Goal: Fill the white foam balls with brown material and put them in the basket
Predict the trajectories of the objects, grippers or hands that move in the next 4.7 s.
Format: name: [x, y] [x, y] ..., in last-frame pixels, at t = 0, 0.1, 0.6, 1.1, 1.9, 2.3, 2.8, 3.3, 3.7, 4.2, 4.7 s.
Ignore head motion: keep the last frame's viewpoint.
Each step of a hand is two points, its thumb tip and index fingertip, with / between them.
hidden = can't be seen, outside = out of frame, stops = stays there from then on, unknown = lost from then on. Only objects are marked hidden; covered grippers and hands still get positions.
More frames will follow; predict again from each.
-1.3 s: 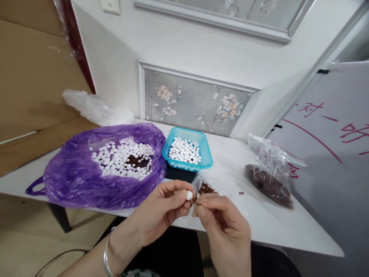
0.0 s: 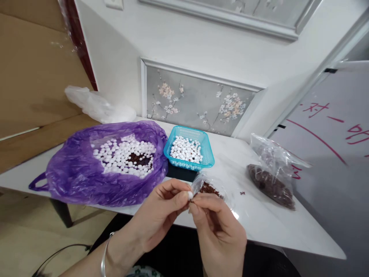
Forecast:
white foam ball: [190, 195] [189, 196] [186, 189] [185, 190] hidden hidden hidden hidden hidden hidden hidden
white foam ball: hidden hidden hidden hidden hidden hidden [143, 159] [157, 175] [164, 180] [170, 177] [191, 189]
left hand: [190, 195]/[187, 193] [192, 198]/[186, 196] [184, 185]/[188, 189] [191, 195]/[187, 189] [189, 140]/[185, 127] [143, 156]/[145, 157] [146, 161]/[150, 161] [156, 182]/[161, 174] [167, 190]/[168, 178] [172, 183]/[176, 174] [194, 193]/[197, 188]
right hand: [194, 206]/[193, 208] [193, 206]/[192, 208] [192, 199]/[193, 190] [213, 200]/[210, 195] [209, 196]/[203, 192] [204, 201]/[197, 203] [203, 197]/[198, 200] [205, 193]/[200, 194] [207, 193]/[201, 192] [205, 192]/[201, 191] [210, 189]/[207, 187]

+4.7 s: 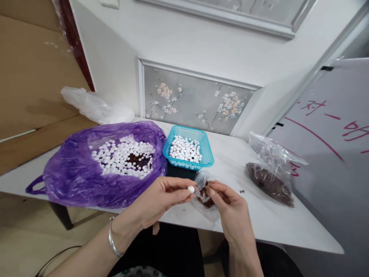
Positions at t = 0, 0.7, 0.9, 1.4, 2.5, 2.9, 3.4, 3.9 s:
white foam ball: [191, 189] [188, 193] [189, 194] [194, 195] [194, 197] [193, 198] [193, 201] [188, 195]
small brown piece: hidden hidden hidden [204, 198] [199, 201] [197, 203] [195, 205] hidden
left hand: [194, 193]/[197, 188] [191, 195]/[192, 190] [191, 197]/[193, 191] [197, 197]/[198, 193] [197, 199]/[198, 197] [197, 201]/[197, 197] [196, 204]/[197, 200] [194, 202]/[195, 193]
right hand: [210, 188]/[207, 187] [209, 193]/[199, 192] [211, 192]/[203, 192] [208, 200]/[209, 196] [203, 205]/[203, 209] [200, 203]/[200, 207] [196, 204]/[198, 205] [198, 202]/[195, 199]

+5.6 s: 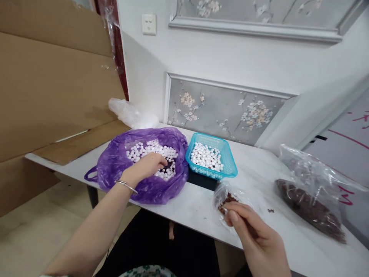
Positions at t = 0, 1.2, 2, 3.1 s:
white foam ball: hidden [214, 197] [223, 206] [231, 207]
small brown piece: hidden hidden [235, 205] [233, 212]
right hand: [232, 215]/[225, 213] [225, 205]/[218, 206] [240, 206]/[238, 206] [237, 210]/[239, 215]

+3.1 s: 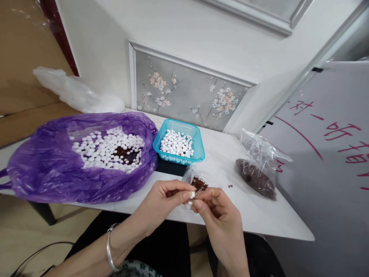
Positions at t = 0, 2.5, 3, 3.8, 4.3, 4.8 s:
white foam ball: [192, 195] [185, 187] [184, 190] [177, 182] [179, 180] hidden
small brown piece: [193, 200] [183, 187] [185, 191] hidden hidden hidden
left hand: [194, 195]/[197, 194] [184, 190]/[185, 180] [187, 190]/[190, 186] [180, 186]/[179, 176] [185, 185]/[182, 175] unknown
right hand: [197, 198]/[199, 202] [222, 231]/[217, 228] [201, 198]/[192, 196] [203, 199]/[195, 198] [198, 190]/[190, 190] [193, 190]/[186, 197]

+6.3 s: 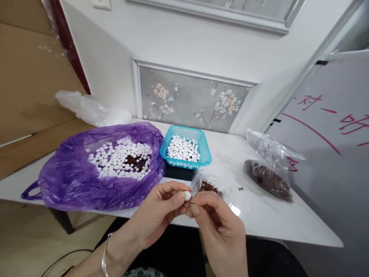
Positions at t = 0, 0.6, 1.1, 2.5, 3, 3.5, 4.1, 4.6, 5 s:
white foam ball: [187, 196] [181, 194] [178, 192] [189, 209] [188, 210] [185, 197] [185, 199] [183, 186] hidden
small brown piece: [190, 202] [205, 218] hidden [193, 214] [191, 212] hidden hidden hidden hidden
left hand: [188, 195]/[191, 195] [185, 194]/[186, 193] [179, 195]/[179, 195] [192, 213]/[190, 208] [191, 215]/[189, 210] [185, 202]/[186, 192] [188, 200]/[186, 195] [189, 188]/[191, 182] [176, 144]/[176, 133]
right hand: [194, 205]/[192, 210] [204, 213]/[206, 220] [214, 224]/[214, 238] [198, 214]/[199, 225] [193, 209]/[195, 217] [203, 209]/[198, 207] [221, 196]/[214, 194] [201, 196]/[194, 197] [201, 198]/[196, 202]

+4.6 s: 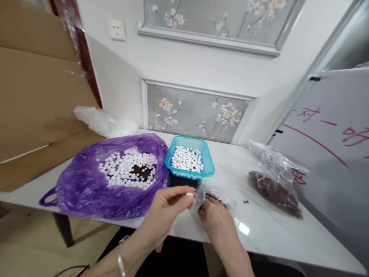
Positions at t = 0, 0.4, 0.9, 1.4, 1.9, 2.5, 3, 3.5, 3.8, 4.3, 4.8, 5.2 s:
white foam ball: hidden hidden hidden [172, 179] [204, 200] [207, 202] [207, 205] [204, 206] [204, 206] [207, 216] [203, 211] [201, 208]
small brown piece: hidden hidden hidden hidden [215, 203] [222, 206] [216, 212] [208, 211] [208, 214] [211, 218] [210, 215] [209, 214]
left hand: [195, 197]/[197, 192] [182, 154]/[182, 144] [141, 177]/[138, 179] [174, 180]/[173, 179] [205, 203]/[207, 198] [211, 206]/[210, 196] [209, 206]/[211, 204] [207, 207]/[207, 205] [206, 205]/[206, 203] [207, 215]/[213, 221] [193, 196]/[198, 203] [204, 210]/[206, 201]
right hand: [207, 207]/[200, 207] [207, 209]/[202, 213] [212, 204]/[205, 200] [211, 203]/[206, 204] [217, 203]/[216, 201] [224, 205]/[224, 205] [218, 210]/[218, 209] [210, 212]/[209, 216] [212, 215]/[209, 218] [215, 219]/[213, 221] [213, 219]/[212, 223] [216, 215]/[213, 219]

